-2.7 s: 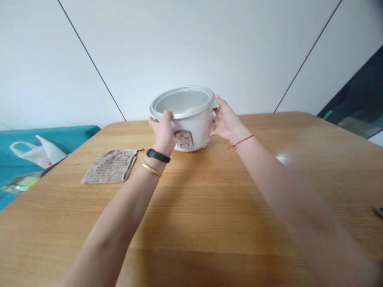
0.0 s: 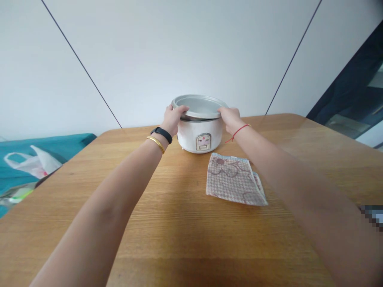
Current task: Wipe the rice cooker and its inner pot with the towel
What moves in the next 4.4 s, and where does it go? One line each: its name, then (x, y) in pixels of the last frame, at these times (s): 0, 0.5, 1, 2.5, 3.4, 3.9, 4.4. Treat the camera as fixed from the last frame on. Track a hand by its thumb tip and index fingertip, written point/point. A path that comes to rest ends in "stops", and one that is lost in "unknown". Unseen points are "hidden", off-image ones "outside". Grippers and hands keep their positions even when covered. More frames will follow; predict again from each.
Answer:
metal inner pot: (200, 108) (168, 84) (148, 168) (157, 171) (171, 174) (178, 182) (173, 183)
checkered towel: (235, 180) (235, 180) (228, 179) (190, 151) (191, 182) (192, 136) (182, 137)
left hand: (188, 108)/(184, 103) (138, 112)/(115, 90) (128, 193)/(118, 182) (138, 193)/(133, 170) (143, 187)/(144, 162) (144, 194)/(146, 168) (148, 201)/(143, 175)
right hand: (217, 103)/(216, 105) (216, 132)/(224, 106) (221, 178)/(218, 169) (179, 164)/(172, 164) (182, 187)/(192, 188) (183, 145)/(170, 149) (190, 153)/(176, 137)

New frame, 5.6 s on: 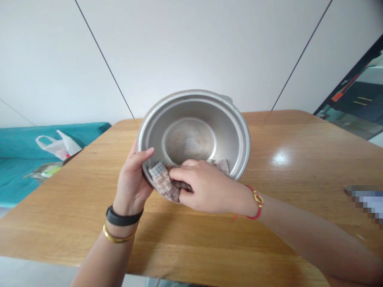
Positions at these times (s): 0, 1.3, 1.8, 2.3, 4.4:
metal inner pot: (193, 140) (180, 139) (173, 140) (188, 154) (164, 154)
checkered towel: (174, 179) (191, 167) (229, 117) (235, 147) (171, 128)
left hand: (157, 149)/(151, 132) (158, 155)/(151, 135) (149, 156)/(142, 131) (169, 175)/(153, 139) (150, 148)/(159, 138)
right hand: (180, 189)/(175, 191) (181, 170)/(174, 168) (227, 118)/(217, 110) (218, 140)/(218, 129) (164, 149)/(157, 129)

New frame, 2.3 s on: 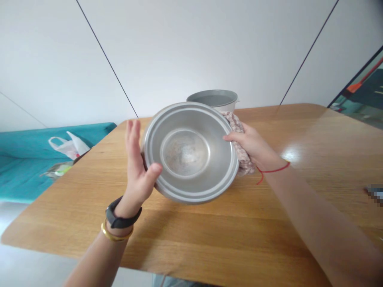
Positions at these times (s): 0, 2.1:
metal inner pot: (191, 152) (167, 152)
checkered towel: (241, 143) (173, 126)
left hand: (172, 174)/(155, 138) (153, 147)/(161, 136)
right hand: (222, 137)/(222, 126) (166, 147)/(158, 127)

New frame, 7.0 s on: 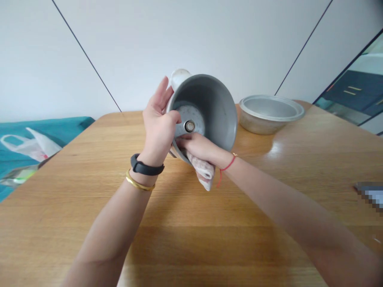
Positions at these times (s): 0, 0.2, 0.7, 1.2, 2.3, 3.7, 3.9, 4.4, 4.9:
checkered towel: hidden (188, 155) (227, 97) (217, 166) (181, 82) (201, 126) (202, 150) (224, 149) (235, 139)
left hand: (185, 111)/(175, 80) (182, 112)/(177, 90) (186, 114)/(180, 91) (185, 113)/(180, 89) (183, 124)/(170, 84) (181, 118)/(175, 88) (182, 118)/(176, 88) (182, 122)/(178, 91) (185, 115)/(179, 85)

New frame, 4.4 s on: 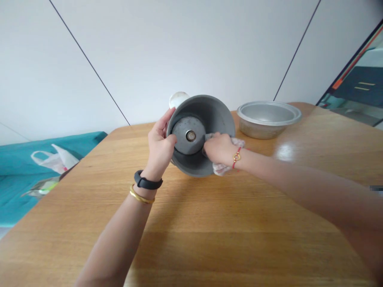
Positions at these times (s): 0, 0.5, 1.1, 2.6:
checkered towel: (223, 156) (232, 146) (246, 131) (228, 146)
left hand: (180, 135)/(175, 109) (183, 128)/(176, 104) (176, 129)/(169, 117) (188, 151)/(181, 142)

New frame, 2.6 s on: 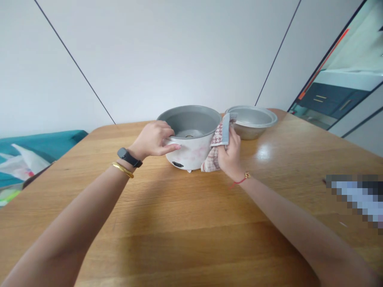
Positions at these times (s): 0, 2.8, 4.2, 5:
checkered towel: (218, 145) hidden (237, 132) (271, 149)
right hand: (220, 140)/(220, 124) (246, 105)/(234, 108) (233, 122)/(225, 121) unknown

